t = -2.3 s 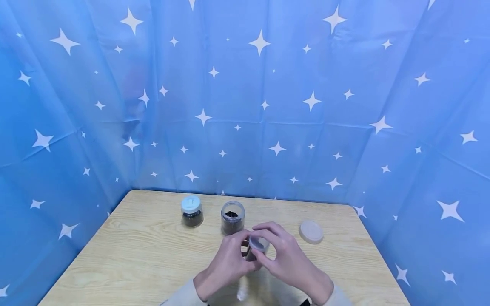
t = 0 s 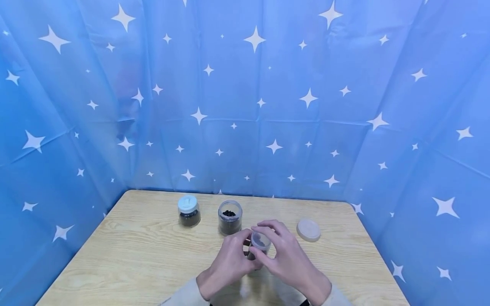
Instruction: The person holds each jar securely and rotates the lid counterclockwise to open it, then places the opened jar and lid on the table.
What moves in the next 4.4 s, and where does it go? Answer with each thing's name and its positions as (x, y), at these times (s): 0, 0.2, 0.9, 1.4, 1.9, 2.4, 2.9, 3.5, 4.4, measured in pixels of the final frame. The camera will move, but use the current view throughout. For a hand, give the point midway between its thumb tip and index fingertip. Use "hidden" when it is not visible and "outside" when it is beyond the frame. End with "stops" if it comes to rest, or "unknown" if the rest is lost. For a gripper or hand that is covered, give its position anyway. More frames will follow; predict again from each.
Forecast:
right hand: (258, 241) (258, 241) (258, 244) (257, 248) (258, 252) (259, 254) (250, 245) (257, 234) (255, 240)

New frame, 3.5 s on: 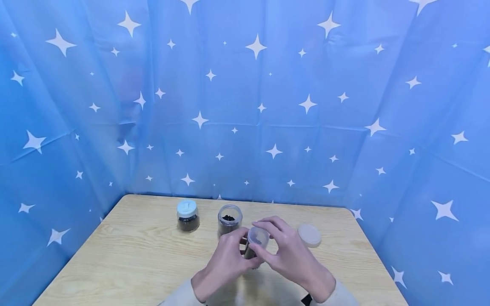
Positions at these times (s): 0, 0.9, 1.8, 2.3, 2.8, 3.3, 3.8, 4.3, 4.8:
right hand: (258, 236) (256, 242) (257, 246) (255, 241) (256, 236) (255, 241) (255, 243) (257, 245) (260, 249)

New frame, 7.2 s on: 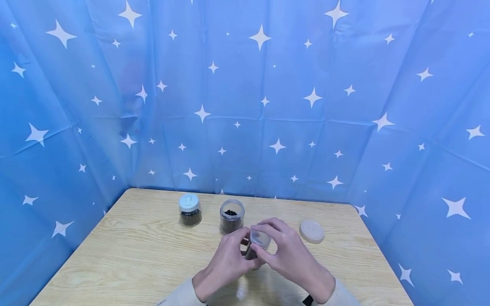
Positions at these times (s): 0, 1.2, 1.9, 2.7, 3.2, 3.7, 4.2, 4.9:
small translucent lid: (260, 237) (260, 240) (260, 240) (267, 231) (278, 225) (284, 229) (287, 238) (289, 241)
right hand: (258, 238) (260, 241) (261, 241) (266, 232) (278, 225) (283, 229) (287, 238) (290, 244)

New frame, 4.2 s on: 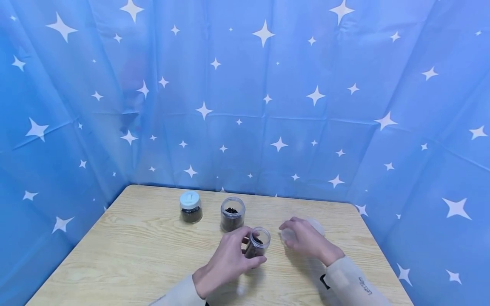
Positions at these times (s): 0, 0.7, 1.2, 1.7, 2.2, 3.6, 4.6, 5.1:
slim clear jar with dark contents: (257, 244) (254, 240) (252, 237) (253, 234) (256, 233) stops
left hand: (268, 248) (264, 243) (263, 239) (262, 237) (265, 235) (217, 214) (195, 202) (197, 208)
right hand: (288, 236) (290, 243) (290, 239) (289, 232) (290, 232) (296, 224) (287, 218) (278, 220)

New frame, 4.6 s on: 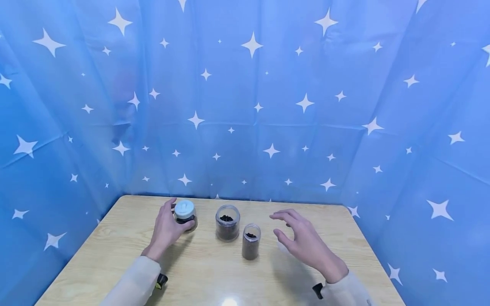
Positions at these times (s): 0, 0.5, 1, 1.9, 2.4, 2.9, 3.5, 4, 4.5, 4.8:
squat jar with dark contents: (186, 222) (186, 222) (188, 227) (202, 228) (216, 239) (225, 249) (234, 255) (238, 260) stops
light blue jar lid: (185, 209) (184, 209) (186, 215) (201, 217) (217, 227) (230, 237) (242, 247) (246, 248) stops
left hand: (189, 211) (192, 216) (194, 221) (210, 223) (227, 233) (239, 243) (249, 250) (257, 253) (259, 255) (261, 259)
right hand: (280, 224) (271, 226) (270, 229) (261, 227) (249, 234) (235, 239) (235, 247) (239, 247) (239, 248) (240, 251)

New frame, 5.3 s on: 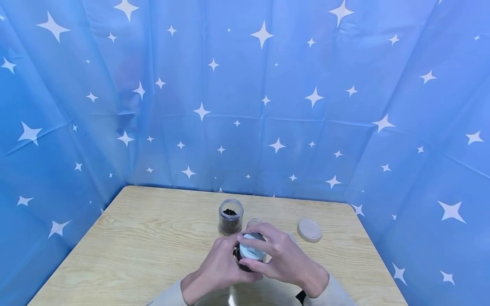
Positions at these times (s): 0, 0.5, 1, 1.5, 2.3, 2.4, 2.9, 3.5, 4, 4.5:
left hand: (265, 260) (268, 264) (268, 265) (268, 258) (259, 254) (259, 252) (263, 251) (267, 259) stops
right hand: (245, 252) (249, 263) (250, 262) (249, 255) (246, 246) (246, 244) (250, 241) (257, 249) (254, 250) (255, 256)

